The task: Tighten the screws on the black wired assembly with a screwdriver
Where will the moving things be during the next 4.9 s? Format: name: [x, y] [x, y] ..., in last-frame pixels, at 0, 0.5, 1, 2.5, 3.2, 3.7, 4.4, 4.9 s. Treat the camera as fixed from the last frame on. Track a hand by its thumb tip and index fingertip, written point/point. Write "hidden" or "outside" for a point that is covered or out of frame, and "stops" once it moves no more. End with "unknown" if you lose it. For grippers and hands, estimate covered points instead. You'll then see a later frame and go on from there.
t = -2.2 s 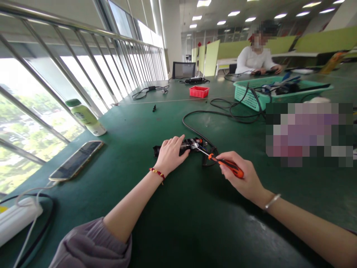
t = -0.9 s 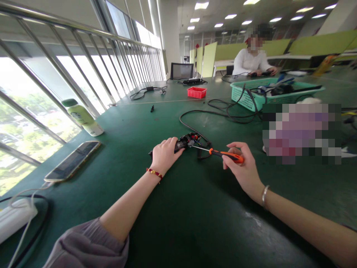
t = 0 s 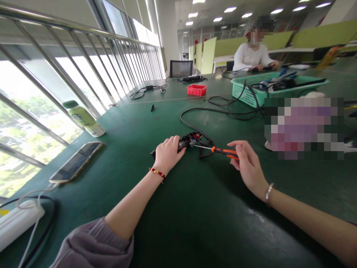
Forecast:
right hand: [235, 146]/[229, 147] [227, 155]/[228, 148] [225, 154]/[226, 146] [226, 156]/[230, 145] [224, 158]/[224, 155] [224, 157]/[226, 151] [225, 158]/[227, 150] [223, 160]/[224, 154]

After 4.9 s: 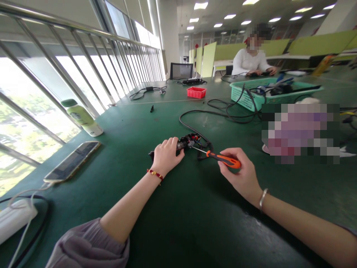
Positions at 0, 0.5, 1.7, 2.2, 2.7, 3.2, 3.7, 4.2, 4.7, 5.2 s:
orange and black screwdriver: [218, 157] [216, 162] [221, 158] [220, 156] [220, 156] [220, 154] [223, 148] [223, 149] stops
right hand: [220, 162]/[222, 157] [218, 168]/[218, 163] [222, 159]/[221, 159] [221, 158]/[220, 157] [221, 157]/[220, 157] [222, 155]/[221, 151] [226, 151]/[234, 145] [231, 150]/[234, 145] [228, 152]/[232, 145] [228, 150]/[230, 145]

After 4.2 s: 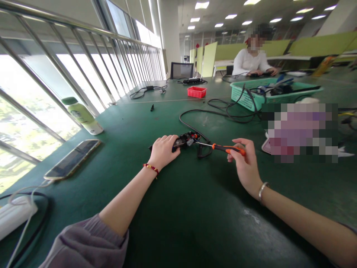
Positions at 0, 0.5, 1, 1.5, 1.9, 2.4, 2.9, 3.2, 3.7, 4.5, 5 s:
orange and black screwdriver: [223, 147] [222, 149] [220, 148] [219, 149] [220, 147] [220, 148] [219, 153] [219, 150] [219, 154] stops
right hand: [230, 149]/[233, 143] [227, 151]/[232, 143] [227, 149]/[230, 144] [225, 150]/[228, 146] [226, 151]/[230, 144] [224, 152]/[227, 146] [222, 154]/[225, 150] [222, 155]/[225, 149] [223, 154]/[224, 150] [221, 156]/[222, 152] [220, 156]/[222, 151]

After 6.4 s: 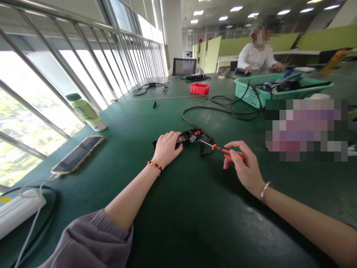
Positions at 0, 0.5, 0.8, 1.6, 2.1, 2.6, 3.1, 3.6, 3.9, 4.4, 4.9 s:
right hand: [228, 151]/[226, 149] [227, 152]/[229, 145] [226, 153]/[230, 144] [226, 154]/[230, 145] [224, 154]/[229, 145] [225, 155]/[228, 150] [224, 155]/[227, 150] [225, 153]/[234, 143] [223, 151]/[229, 147] [223, 152]/[227, 148] [233, 147]/[230, 145]

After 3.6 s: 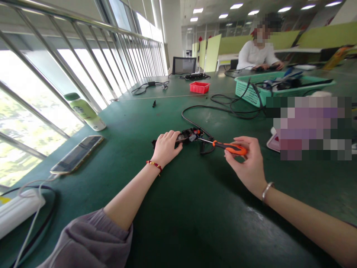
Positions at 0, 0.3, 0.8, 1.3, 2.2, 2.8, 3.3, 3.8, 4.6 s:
right hand: [225, 152]/[234, 142] [224, 150]/[229, 146] [223, 151]/[227, 147] [233, 146]/[230, 144] [229, 150]/[231, 144] [229, 150]/[229, 147] [228, 150]/[232, 142] [227, 151]/[233, 141] [226, 150]/[229, 146]

